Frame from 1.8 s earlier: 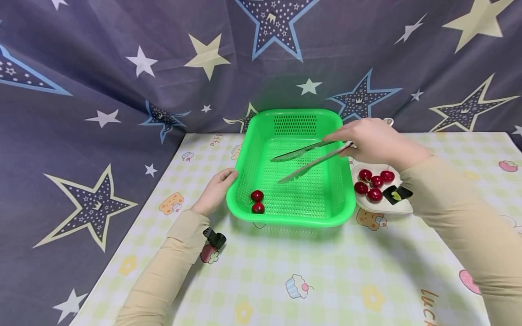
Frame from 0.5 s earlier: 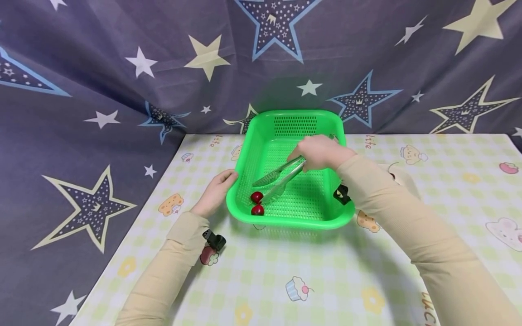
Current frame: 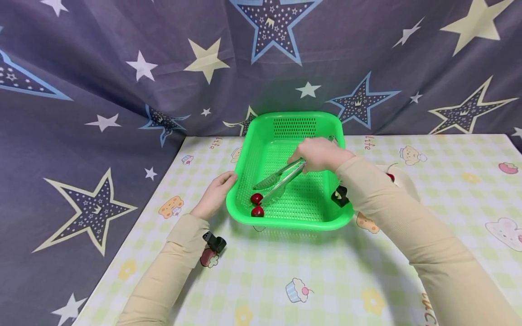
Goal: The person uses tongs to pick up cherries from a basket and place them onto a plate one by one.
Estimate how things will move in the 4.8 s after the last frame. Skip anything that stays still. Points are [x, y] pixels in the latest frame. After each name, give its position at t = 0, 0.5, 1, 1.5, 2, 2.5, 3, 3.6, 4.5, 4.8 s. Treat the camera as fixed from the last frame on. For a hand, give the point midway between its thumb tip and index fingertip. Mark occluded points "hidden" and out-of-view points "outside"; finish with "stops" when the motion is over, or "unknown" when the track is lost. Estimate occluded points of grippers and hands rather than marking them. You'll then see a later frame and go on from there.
metal tongs: [290, 171] [291, 171] [291, 172] [288, 173] [286, 174] [295, 165] [311, 164] [335, 174] [351, 175] [369, 170]
red cherry: [256, 198] [256, 198] [256, 198] [255, 200] [255, 197] [261, 187] [270, 183] [291, 182] [307, 180] [321, 172]
right hand: [289, 169] [290, 170] [290, 169] [287, 172] [284, 174] [291, 164] [309, 163] [339, 173] [356, 175] [376, 171]

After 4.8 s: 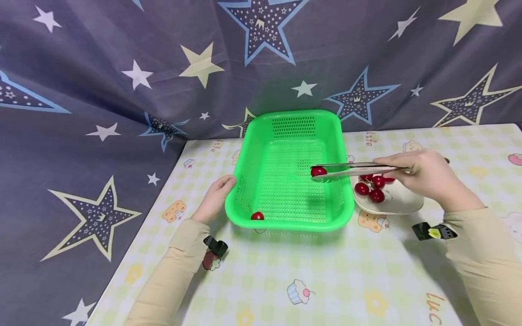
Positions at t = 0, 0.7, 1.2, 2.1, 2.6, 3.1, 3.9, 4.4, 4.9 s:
metal tongs: [367, 168] [406, 166] [427, 174] [451, 189] [441, 188] [440, 191] [443, 183] [443, 181] [436, 177]
red cherry: [318, 172] [351, 166] [372, 169] [399, 184] [391, 187] [390, 189] [384, 192] stops
right hand: [374, 169] [410, 166] [435, 174] [462, 185] [446, 186] [440, 188] [445, 182] [446, 178] [437, 177]

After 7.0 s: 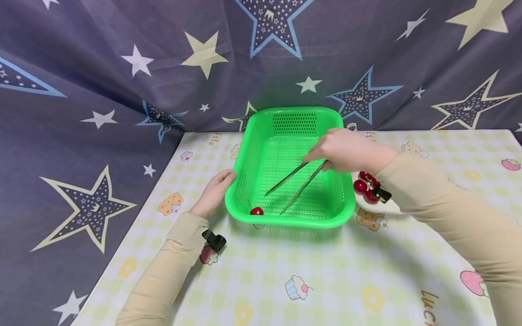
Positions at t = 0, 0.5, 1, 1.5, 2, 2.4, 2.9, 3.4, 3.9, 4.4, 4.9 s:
metal tongs: [308, 171] [289, 176] [285, 178] [280, 176] [280, 175] [282, 175] [284, 175] [287, 171] [306, 165] [320, 169] [336, 176]
red cherry: [257, 212] [257, 212] [257, 212] [257, 212] [261, 212] [261, 212] [260, 212] [259, 207] [268, 193] [274, 196] [285, 196]
right hand: [306, 166] [289, 172] [284, 174] [279, 171] [276, 173] [278, 171] [280, 172] [285, 166] [305, 160] [319, 166] [335, 172]

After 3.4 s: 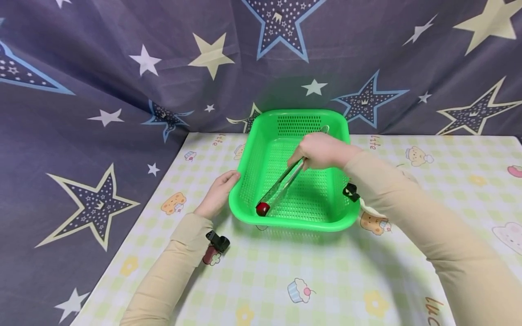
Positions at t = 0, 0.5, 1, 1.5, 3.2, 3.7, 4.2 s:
metal tongs: [292, 173] [312, 167] [325, 172] [341, 179] [451, 190] hidden hidden
red cherry: [263, 208] [273, 195] [278, 198] [289, 198] [392, 184] [407, 199] [407, 199]
right hand: [289, 168] [310, 162] [324, 168] [340, 175] [463, 189] unknown

